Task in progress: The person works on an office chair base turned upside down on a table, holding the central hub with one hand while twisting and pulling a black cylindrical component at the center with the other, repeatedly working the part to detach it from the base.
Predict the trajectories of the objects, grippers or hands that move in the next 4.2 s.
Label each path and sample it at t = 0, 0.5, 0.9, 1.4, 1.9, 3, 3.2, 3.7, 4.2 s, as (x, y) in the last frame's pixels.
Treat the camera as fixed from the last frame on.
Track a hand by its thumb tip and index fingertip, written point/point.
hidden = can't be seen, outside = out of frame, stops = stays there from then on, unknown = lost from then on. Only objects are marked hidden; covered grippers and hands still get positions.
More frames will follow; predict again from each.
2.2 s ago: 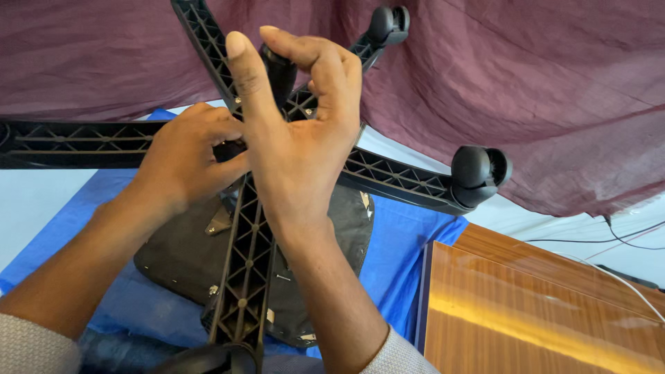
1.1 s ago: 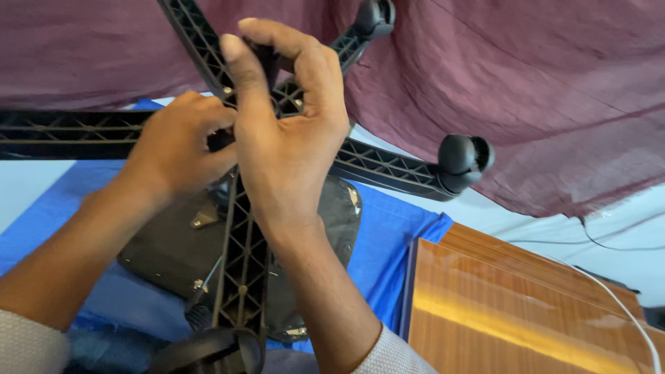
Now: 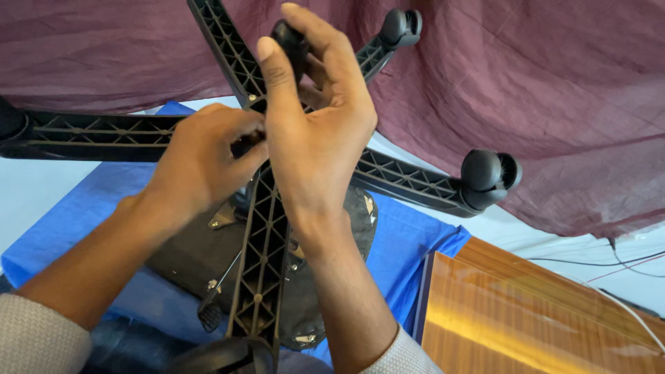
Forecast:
black-handled screwdriver: (291, 58) (257, 33) (286, 61) (285, 72) (279, 82) (288, 82) (305, 81) (290, 90) (298, 99)
black five-leg chair base with casters: (279, 135) (283, 145) (283, 144) (282, 138) (292, 141) (284, 138) stops
left hand: (273, 145)/(271, 131) (251, 145)/(257, 139) (271, 148)/(272, 123) (257, 150)/(259, 120) (282, 143)/(290, 99) (268, 146)/(261, 136) (266, 154)/(266, 128) (261, 154)/(259, 138) (265, 156)/(263, 137)
right hand: (262, 47)/(283, 26) (221, 31)/(240, 15) (255, 48)/(270, 29) (244, 49)/(274, 34) (242, 62)/(267, 40) (263, 54)/(272, 44) (277, 64)/(293, 55) (257, 70)/(279, 58) (262, 85)/(295, 72)

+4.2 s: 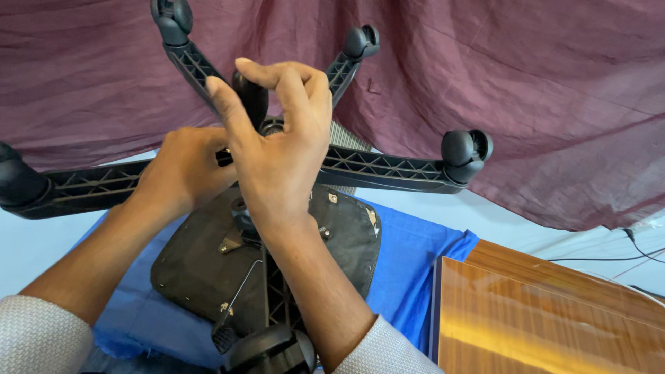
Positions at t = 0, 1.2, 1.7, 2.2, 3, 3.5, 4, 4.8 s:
black-handled screwdriver: (253, 102) (269, 89) (261, 97) (250, 94) (233, 85) (238, 83) (265, 80) (243, 70)
left hand: (245, 166)/(244, 150) (249, 166)/(252, 140) (248, 170)/(247, 148) (249, 167)/(250, 140) (249, 167)/(246, 146) (249, 158)/(249, 131) (253, 157)/(246, 119) (252, 134)/(243, 125)
right hand: (217, 91)/(246, 78) (248, 76)/(253, 69) (235, 83)/(242, 72) (222, 72)/(233, 65) (206, 76)/(215, 59) (210, 75)/(228, 60) (246, 61)/(269, 55) (215, 49)/(230, 30)

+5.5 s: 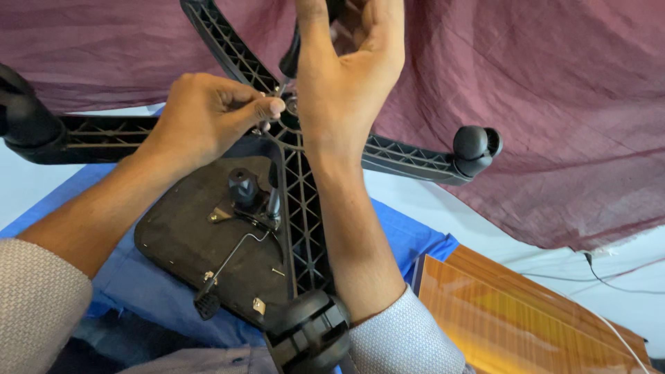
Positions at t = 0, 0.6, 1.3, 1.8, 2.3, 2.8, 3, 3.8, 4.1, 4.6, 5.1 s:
black-handled screwdriver: (295, 50) (307, 10) (297, 23) (320, 20) (377, 29) (383, 28) (386, 29) (321, 62) (316, 66) (358, 37) (329, 49)
small silver screw: hidden hidden hidden (257, 125) (250, 119) (257, 128) (272, 117) (246, 130) (260, 128) (252, 120) (251, 122)
left hand: (278, 111)/(266, 112) (270, 105)/(270, 116) (273, 102)/(272, 120) (259, 119)/(265, 109) (262, 130)/(258, 121) (257, 120)/(244, 102) (266, 111)/(259, 94) (237, 123)/(223, 103) (255, 124)/(242, 111) (244, 122)/(241, 110) (252, 124)/(240, 131)
right hand: outside outside outside outside outside/(372, 2) (361, 4)/(378, 9) (365, 1)/(376, 18) (348, 5)/(358, 19) (346, 8)/(356, 13) (338, 13)/(344, 25) (311, 37)/(329, 26)

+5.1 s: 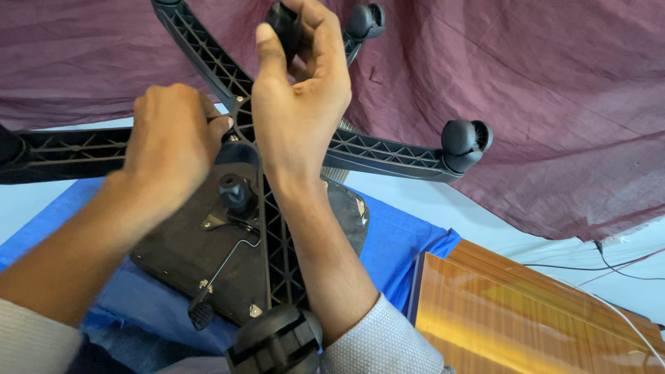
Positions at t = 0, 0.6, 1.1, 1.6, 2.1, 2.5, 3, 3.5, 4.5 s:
black-handled screwdriver: (286, 36) (277, 49) (282, 51) (283, 53) (281, 52) (282, 50) (282, 51) (296, 38) (256, 67)
left hand: (224, 121)/(214, 129) (216, 123)/(213, 110) (216, 127)/(221, 114) (220, 124)/(215, 112) (211, 127)/(227, 111) (219, 134)/(227, 117) (223, 106)/(227, 77) (244, 132)/(248, 118) (244, 133)/(250, 120)
right hand: (266, 25)/(283, 11) (252, 21)/(264, 20) (257, 22)/(266, 20) (261, 23)/(270, 20) (258, 21)/(267, 19) (258, 21)/(267, 19) (261, 21)/(268, 18) (269, 11)/(281, 9) outside/(265, 5)

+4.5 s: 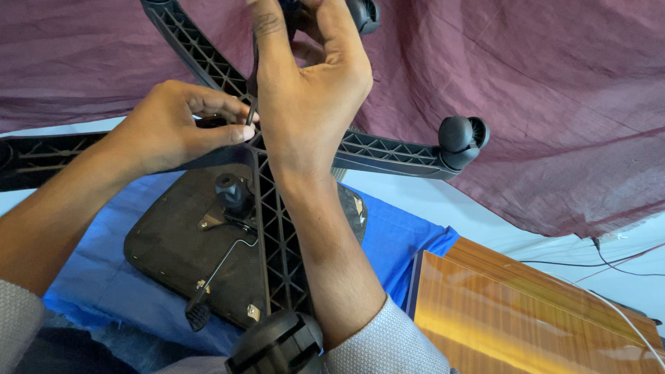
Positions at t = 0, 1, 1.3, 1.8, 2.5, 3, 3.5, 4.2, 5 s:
black-handled screwdriver: (257, 68) (258, 58) (256, 58) (250, 64) (250, 57) (244, 51) (253, 18) outside (225, 57)
left hand: (245, 134)/(250, 120) (219, 124)/(248, 101) (223, 129)/(248, 107) (224, 126)/(245, 107) (241, 125)/(245, 109) (235, 121)/(247, 114) (237, 136)/(232, 118) (234, 139)/(229, 127) (236, 132)/(230, 121)
right hand: outside/(267, 4) outside/(284, 4) outside/(274, 6) (260, 10)/(263, 14) outside outside outside outside outside

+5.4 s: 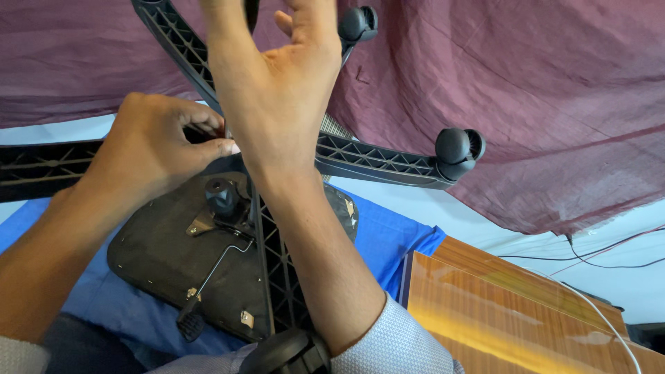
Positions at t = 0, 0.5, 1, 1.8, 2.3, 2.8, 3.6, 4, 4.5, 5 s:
black-handled screwdriver: (249, 21) (240, 19) (249, 19) (228, 119) (244, 15) (239, 30) (247, 35) (252, 32) (259, 33) (266, 28)
right hand: outside outside outside outside outside/(237, 47) outside/(242, 9) (227, 5)/(235, 20) (238, 15)/(238, 29) (245, 12)/(249, 19) (229, 2)/(240, 21)

